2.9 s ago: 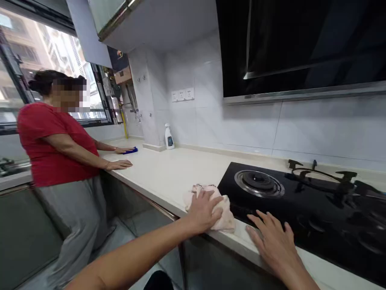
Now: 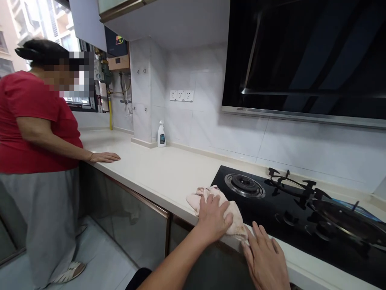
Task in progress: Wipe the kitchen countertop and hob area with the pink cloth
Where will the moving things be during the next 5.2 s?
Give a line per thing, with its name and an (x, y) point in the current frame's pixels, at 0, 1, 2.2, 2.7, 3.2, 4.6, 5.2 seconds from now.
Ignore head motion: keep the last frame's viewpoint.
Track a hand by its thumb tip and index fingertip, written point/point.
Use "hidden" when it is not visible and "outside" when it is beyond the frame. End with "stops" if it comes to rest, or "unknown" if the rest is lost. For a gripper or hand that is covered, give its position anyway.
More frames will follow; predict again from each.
pink cloth: (217, 209) (226, 229) (226, 230) (225, 230) (217, 227) (179, 187) (192, 193)
left hand: (231, 214)/(229, 203) (243, 241)/(241, 227) (242, 242)/(241, 228) (243, 242)/(240, 228) (229, 237)/(228, 221) (192, 184)/(189, 182) (206, 191)/(203, 188)
right hand: (244, 245)/(244, 229) (252, 260)/(249, 238) (257, 266)/(251, 237) (256, 264)/(252, 236) (252, 258)/(250, 238) (248, 253)/(248, 237) (249, 254)/(249, 238)

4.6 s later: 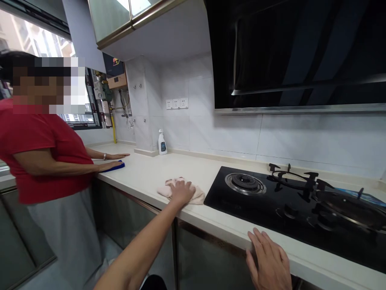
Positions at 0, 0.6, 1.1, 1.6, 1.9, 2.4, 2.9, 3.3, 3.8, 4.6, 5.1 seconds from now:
pink cloth: (181, 191) (193, 196) (194, 197) (195, 197) (195, 197) (195, 197) (195, 197) (194, 196) (185, 192) (165, 187) (181, 187)
left hand: (192, 187)/(190, 185) (206, 193)/(204, 190) (207, 194)/(206, 190) (208, 194)/(206, 190) (207, 194)/(206, 190) (207, 194)/(206, 190) (207, 195)/(205, 190) (206, 195)/(205, 191) (196, 190)/(195, 186) (177, 184)/(175, 182) (193, 184)/(188, 183)

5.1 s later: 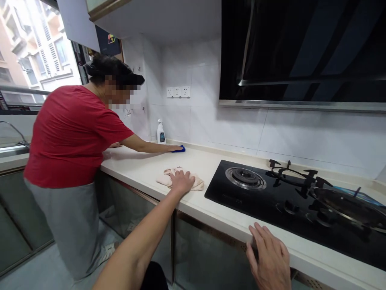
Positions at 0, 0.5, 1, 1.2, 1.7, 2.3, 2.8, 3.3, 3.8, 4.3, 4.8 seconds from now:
pink cloth: (180, 179) (191, 185) (196, 191) (200, 194) (205, 194) (211, 185) (218, 201) (221, 186) (223, 189) (212, 195) (206, 187)
left hand: (193, 177)/(188, 175) (203, 184)/(202, 181) (205, 187)/(207, 186) (210, 190)/(213, 189) (219, 192)/(218, 187) (225, 184)/(223, 181) (232, 205)/(233, 196) (235, 185)/(233, 182) (237, 193)/(235, 186) (225, 197)/(226, 190) (218, 185)/(218, 181)

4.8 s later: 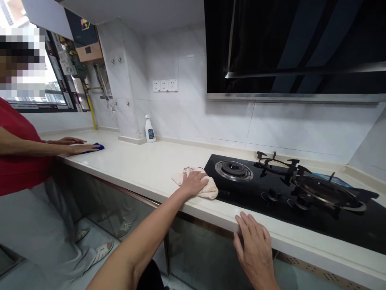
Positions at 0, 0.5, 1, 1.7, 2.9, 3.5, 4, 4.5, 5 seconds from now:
pink cloth: (196, 182) (196, 183) (199, 184) (194, 181) (216, 182) (224, 178) (239, 175) (245, 174) (241, 176)
left hand: (207, 180)/(207, 175) (206, 181)/(206, 176) (190, 180)/(186, 171) (189, 181)/(187, 174) (190, 183)/(188, 180) (190, 185)/(188, 180) (190, 185)/(189, 181) (190, 185)/(189, 181) (195, 181)/(193, 178)
right hand: (238, 232)/(236, 218) (239, 233)/(237, 217) (235, 224)/(235, 214) (197, 182)/(196, 176) (209, 187)/(206, 182) (227, 184)/(228, 182) (240, 180)/(245, 179) (246, 179)/(251, 177) (241, 181)/(243, 179)

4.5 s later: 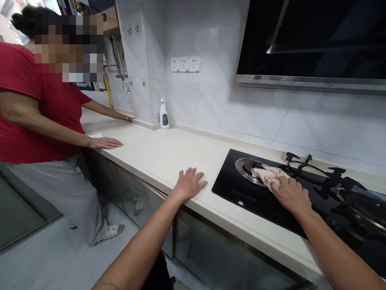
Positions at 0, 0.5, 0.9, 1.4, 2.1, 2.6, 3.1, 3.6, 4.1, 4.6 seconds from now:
pink cloth: (271, 176) (266, 179) (247, 182) (231, 167) (214, 174) (216, 184) (218, 195) (215, 181) (220, 164) (206, 159)
left hand: (205, 181)/(203, 176) (211, 177)/(208, 173) (213, 172)/(210, 170) (213, 172)/(211, 171) (212, 160)/(214, 163) (218, 174)/(217, 175) (239, 202)/(223, 181) (231, 179)/(222, 169) (233, 162)/(226, 156) (219, 157)/(210, 152)
right hand: (273, 183)/(277, 181) (267, 185)/(268, 182) (254, 189)/(249, 186) (230, 172)/(228, 167) (207, 176)/(202, 171) (212, 192)/(205, 187) (261, 211)/(259, 200) (259, 221)/(259, 206) (258, 225)/(257, 209) (260, 221)/(258, 207)

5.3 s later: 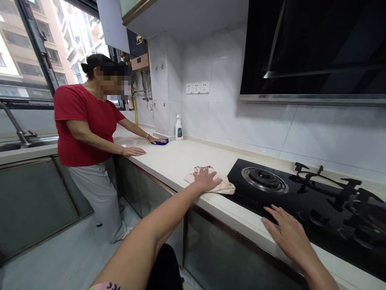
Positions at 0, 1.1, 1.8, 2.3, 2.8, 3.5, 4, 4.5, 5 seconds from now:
pink cloth: (209, 180) (193, 188) (179, 172) (199, 163) (217, 165) (189, 165) (183, 173) (184, 182) (189, 179)
left hand: (223, 180)/(216, 174) (202, 187)/(200, 180) (189, 167)/(184, 165) (210, 160)/(203, 156) (230, 164)/(222, 159) (200, 163)/(194, 159) (194, 171)/(189, 166) (196, 180)/(191, 173) (201, 177)/(195, 171)
right hand: (264, 220)/(264, 210) (264, 220)/(265, 210) (267, 231)/(266, 214) (268, 236)/(265, 215) (267, 235)/(265, 216) (264, 223)/(263, 212) (265, 222)/(263, 212) (264, 221)/(263, 211) (266, 227)/(266, 214)

